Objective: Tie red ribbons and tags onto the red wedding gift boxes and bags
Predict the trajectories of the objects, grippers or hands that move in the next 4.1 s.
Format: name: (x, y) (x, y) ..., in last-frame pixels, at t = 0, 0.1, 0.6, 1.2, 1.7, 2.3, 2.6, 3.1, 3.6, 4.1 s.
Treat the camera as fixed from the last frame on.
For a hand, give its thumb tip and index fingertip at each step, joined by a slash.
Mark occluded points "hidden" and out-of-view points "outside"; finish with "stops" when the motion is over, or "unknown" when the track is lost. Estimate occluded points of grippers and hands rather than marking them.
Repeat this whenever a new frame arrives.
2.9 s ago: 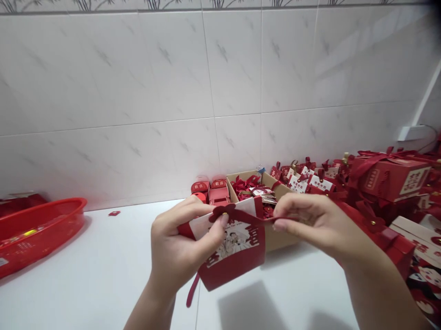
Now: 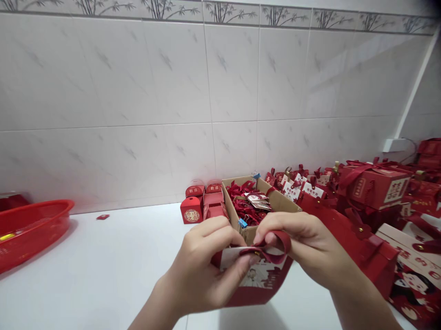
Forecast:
red gift bag with wedding couple picture and strap: (255, 275) (255, 276) (253, 276) (247, 263) (251, 267) (248, 254) (247, 257) (247, 275) (256, 279) (258, 281)
left hand: (247, 252)/(246, 256) (245, 251)/(252, 248) (247, 247)/(259, 236) (246, 250)/(256, 243) (248, 261)/(265, 258) (242, 249)/(259, 248) (242, 243)/(255, 245) (244, 232)/(247, 237) (254, 242)/(257, 240) (261, 240)/(265, 237)
right hand: (267, 236)/(257, 252) (267, 238)/(255, 250) (268, 239)/(252, 242) (271, 250)/(259, 255) (271, 271)/(263, 269) (257, 256)/(244, 242) (254, 250)/(245, 238) (256, 247)/(240, 226) (250, 230)/(252, 227) (247, 226)/(248, 224)

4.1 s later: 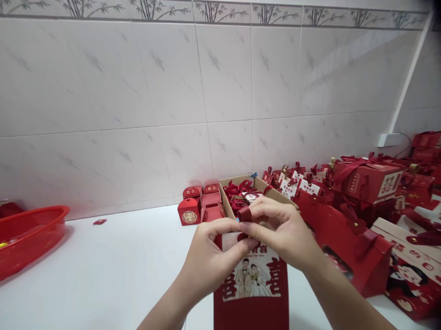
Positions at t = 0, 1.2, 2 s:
left hand: (255, 240)/(258, 237) (257, 242)/(253, 245) (253, 239)/(250, 243)

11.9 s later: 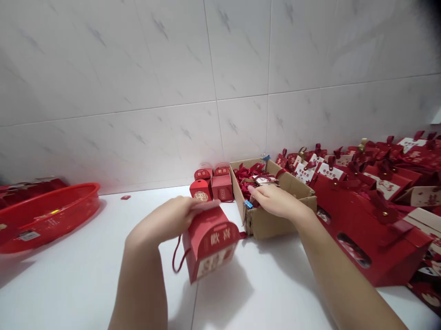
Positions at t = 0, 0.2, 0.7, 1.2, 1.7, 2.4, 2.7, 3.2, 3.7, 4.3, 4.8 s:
open red gift box with rounded flaps and rope handles: (210, 242) (215, 257) (231, 312) (259, 285) stops
blue binder clip: (249, 204) (249, 204) (248, 203) (247, 202) (247, 201) (249, 195) (260, 189) (259, 194) (257, 193) (250, 201) (247, 204)
right hand: (248, 188)/(262, 206) (248, 195)/(264, 206) (240, 202)/(266, 203) (243, 200)/(263, 203) (245, 199)/(264, 203) (248, 191)/(266, 199) (257, 187)/(274, 200) (251, 192)/(264, 204) (254, 187)/(268, 202) (244, 197)/(263, 203) (240, 199)/(259, 207)

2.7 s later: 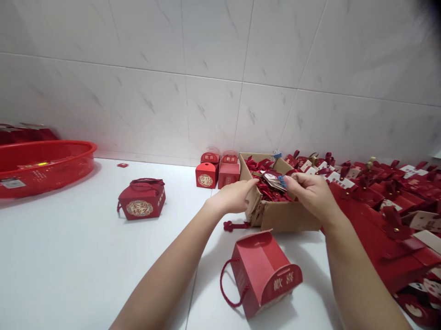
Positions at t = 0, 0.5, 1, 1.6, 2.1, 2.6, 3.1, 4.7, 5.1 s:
blue binder clip: (283, 182) (275, 187) (274, 185) (265, 192) stops
left hand: (249, 205)/(260, 182) (263, 216)/(264, 188) (267, 210)/(266, 190) (267, 210)/(265, 191) (267, 210)/(264, 192) (267, 210)/(264, 192) (267, 209)/(265, 192) (260, 218)/(266, 186) unknown
right hand: (282, 179)/(296, 194) (267, 183)/(278, 197) (274, 179)/(285, 196) (261, 187)/(279, 196) (256, 187)/(274, 200) (257, 188)/(274, 201) (257, 186)/(275, 199) (280, 170)/(296, 190) (298, 197)/(294, 199)

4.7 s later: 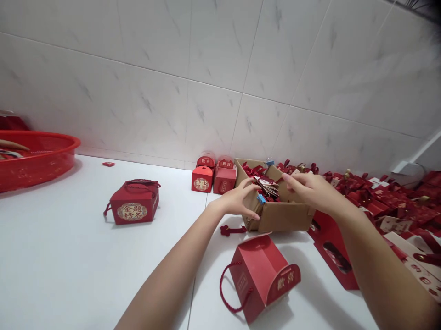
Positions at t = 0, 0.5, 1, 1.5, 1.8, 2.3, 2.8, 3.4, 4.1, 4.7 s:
blue binder clip: (261, 198) (261, 198) (261, 198) (261, 198) (261, 198) (278, 210) (284, 212) stops
right hand: (281, 176)/(294, 195) (297, 202)/(292, 204) (288, 212)/(280, 208) (274, 207)/(273, 207) (272, 208)/(272, 210) (296, 222)/(292, 222) (296, 220)/(292, 220) (292, 215)/(289, 215) (291, 215)/(289, 214) (294, 217)/(291, 212)

